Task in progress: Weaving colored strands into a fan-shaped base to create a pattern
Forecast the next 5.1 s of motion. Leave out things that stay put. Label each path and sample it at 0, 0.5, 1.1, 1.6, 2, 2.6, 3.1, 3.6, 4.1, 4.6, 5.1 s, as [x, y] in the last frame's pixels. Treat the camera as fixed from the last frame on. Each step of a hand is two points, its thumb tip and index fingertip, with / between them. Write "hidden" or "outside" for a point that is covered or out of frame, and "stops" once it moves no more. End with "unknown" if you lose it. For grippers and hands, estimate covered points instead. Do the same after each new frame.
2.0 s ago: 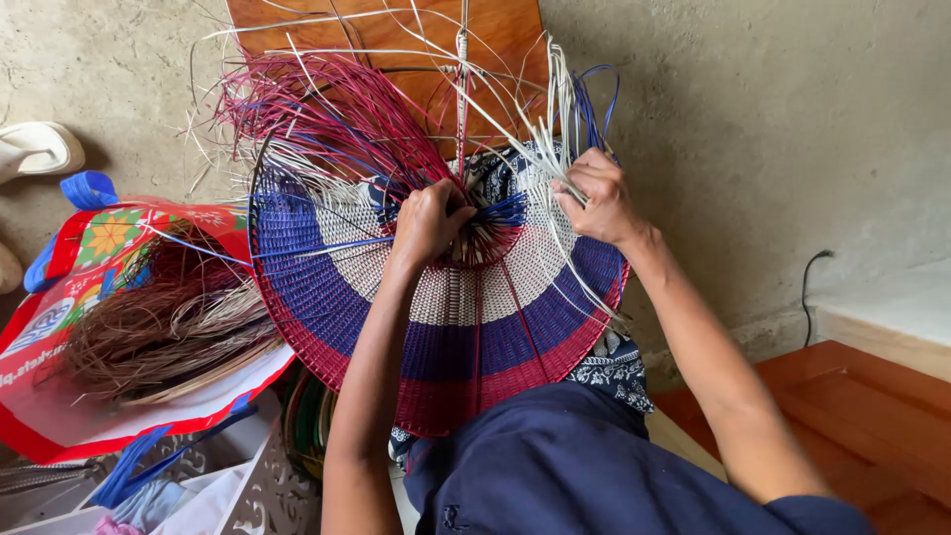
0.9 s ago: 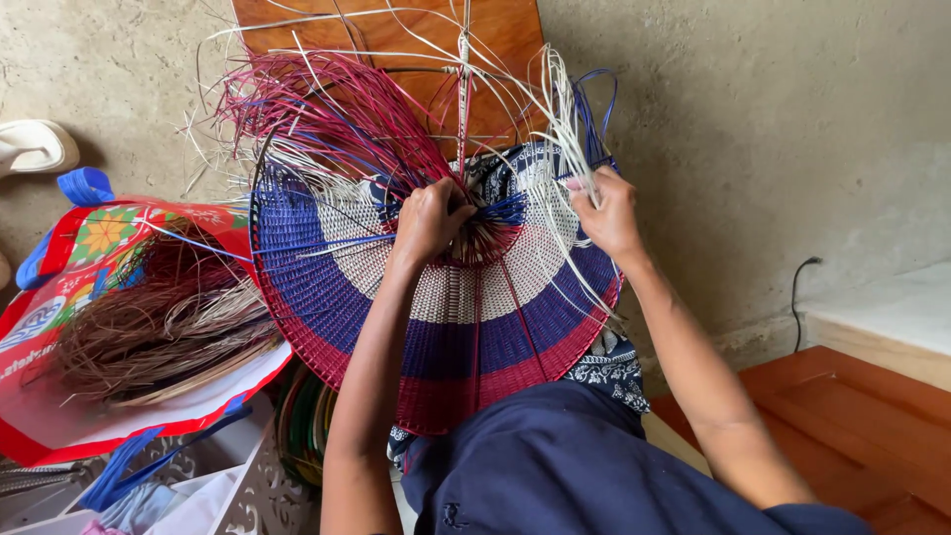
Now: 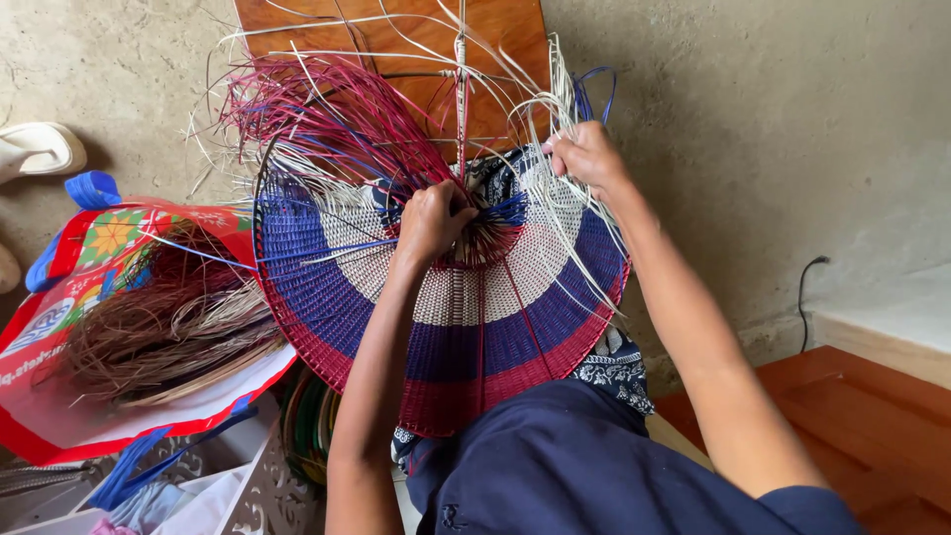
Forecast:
bunch of white weaving strands: [562, 131] [567, 129] [562, 131] [571, 147] [586, 141] [568, 150] [570, 131] [575, 121] [573, 128] [566, 131] [570, 147]
right hand: [551, 139]/[550, 165] [562, 158]/[558, 152] [552, 170]/[555, 165] [560, 189]/[567, 185] [570, 210]/[557, 152] [572, 194]/[580, 196] [560, 156]/[559, 179] [566, 152]/[563, 133] [569, 153]/[561, 156] [554, 161]/[557, 156] [560, 184]/[570, 184]

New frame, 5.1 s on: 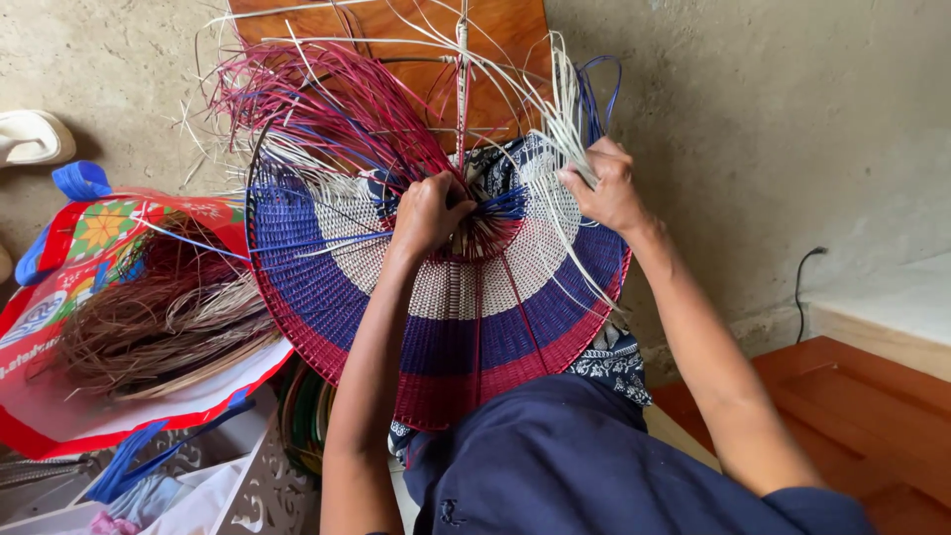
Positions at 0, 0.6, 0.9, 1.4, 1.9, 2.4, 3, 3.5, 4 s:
bunch of white weaving strands: [569, 137] [585, 146] [569, 143] [580, 138] [569, 116] [582, 115] [572, 117] [563, 114] [577, 133]
right hand: [559, 174]/[569, 175] [571, 184]/[583, 193] [566, 188]/[578, 187] [586, 176]/[595, 190] [565, 136]/[555, 155] [563, 158]/[577, 132] [569, 149]/[559, 139] [555, 152]/[562, 150] [570, 183]/[573, 174]

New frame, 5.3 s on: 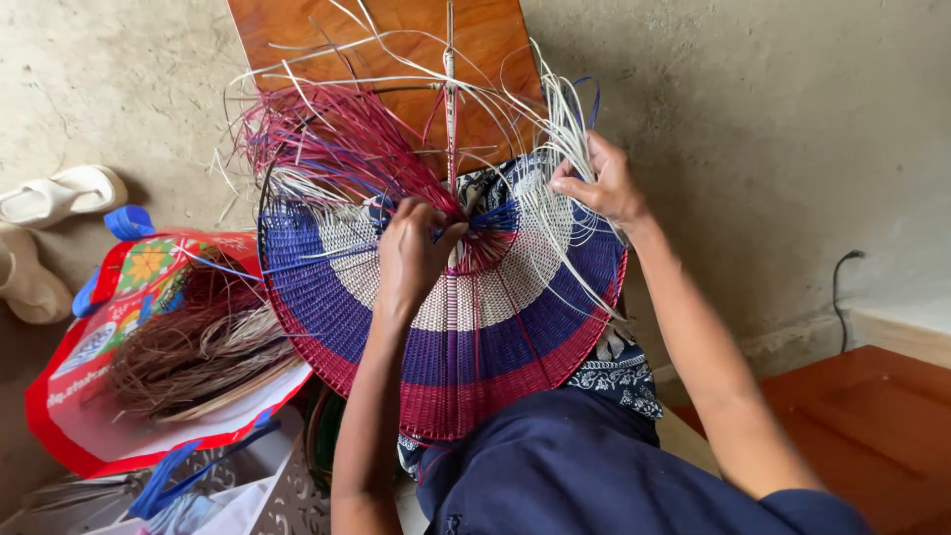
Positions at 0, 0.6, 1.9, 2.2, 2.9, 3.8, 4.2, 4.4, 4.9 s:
bunch of white weaving strands: [568, 143] [566, 153] [606, 153] [666, 143] [856, 160] [624, 235] [612, 243] [608, 246] [600, 237]
left hand: [464, 233]/[442, 230] [538, 152]/[523, 127] [523, 64]/[561, 45] [590, 79]/[603, 57] [632, 29]/[635, 15] outside unknown
right hand: [551, 187]/[557, 147] [555, 213]/[562, 204] [611, 255]/[607, 248] [622, 242]/[623, 225] [713, 309]/[689, 245] [617, 317]/[620, 313] [601, 321]/[607, 319] stops

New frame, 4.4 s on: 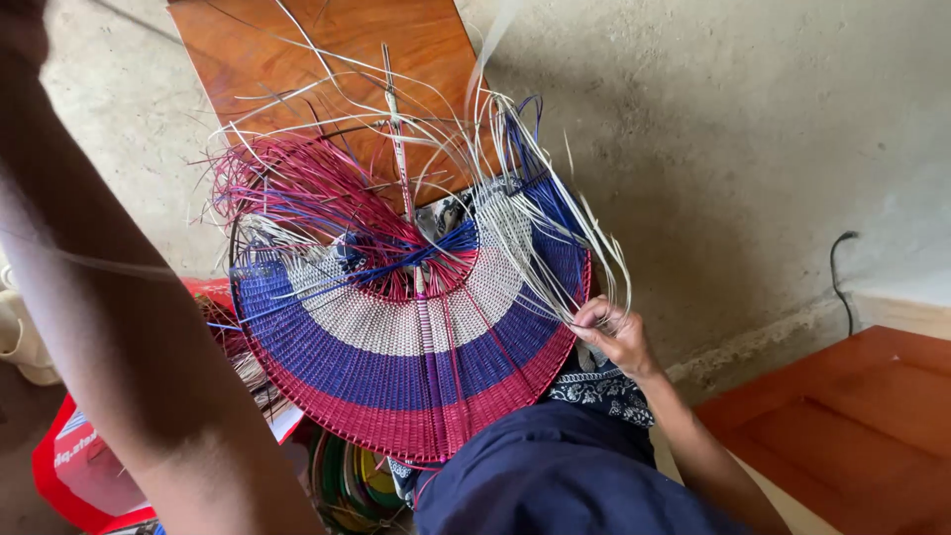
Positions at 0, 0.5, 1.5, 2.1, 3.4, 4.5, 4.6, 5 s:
red, blue and white woven fan: [415, 305] [414, 302] [405, 316] [415, 312] [395, 324] [407, 317] stops
bunch of white weaving strands: [565, 260] [555, 252] [569, 286] [507, 249] [507, 249] [515, 244] [513, 240] [508, 233]
left hand: [216, 14]/[184, 18] [495, 193]/[495, 188] [494, 218]/[492, 229] [456, 243]/[445, 240] [398, 256]/[395, 267] [417, 253]/[415, 267] stops
right hand: [575, 331]/[582, 328] [570, 328]/[578, 326] [709, 368]/[752, 379] [509, 321]/[499, 319] [513, 292]/[507, 287] [520, 209]/[509, 212] [515, 203]/[504, 206] [501, 156]/[488, 155]

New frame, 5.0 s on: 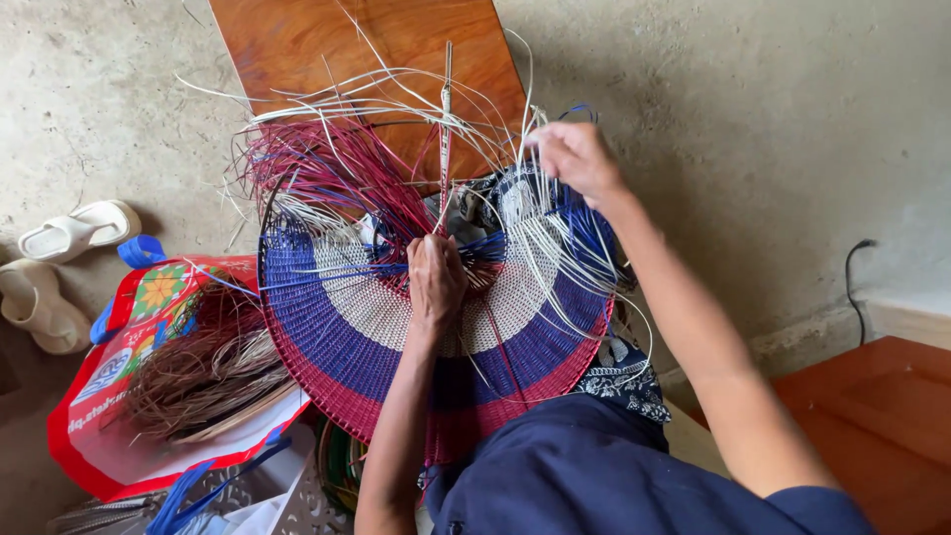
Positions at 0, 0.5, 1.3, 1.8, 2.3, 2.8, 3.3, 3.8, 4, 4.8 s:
bunch of white weaving strands: [544, 223] [540, 223] [540, 222] [539, 213] [540, 223] [549, 226] [544, 217] [547, 213] [550, 212] [544, 203]
right hand: [541, 144]/[526, 142] [551, 193]/[541, 180] [543, 194]/[541, 186] [536, 179]/[538, 178] [548, 236]/[554, 235] [590, 211]/[574, 171] [555, 230]/[556, 214] [563, 221]/[564, 227] [562, 219]/[566, 221] [532, 167]/[523, 171]

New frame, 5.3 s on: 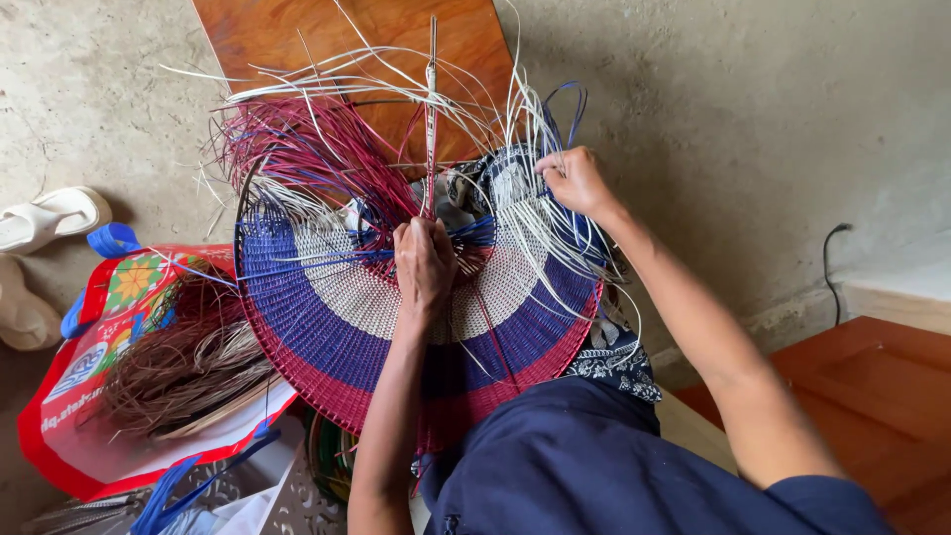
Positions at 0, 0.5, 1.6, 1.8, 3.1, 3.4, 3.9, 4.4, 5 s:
bunch of white weaving strands: [535, 190] [532, 190] [526, 195] [527, 195] [541, 182] [541, 182] [548, 181] [551, 181] [561, 164]
right hand: [545, 175]/[533, 172] [535, 184]/[531, 167] [540, 218]/[546, 222] [540, 222]/[547, 226] [550, 218]/[552, 212] [551, 211]/[552, 215] [553, 186]/[542, 183] [548, 170]/[538, 179] [541, 135]/[537, 116]

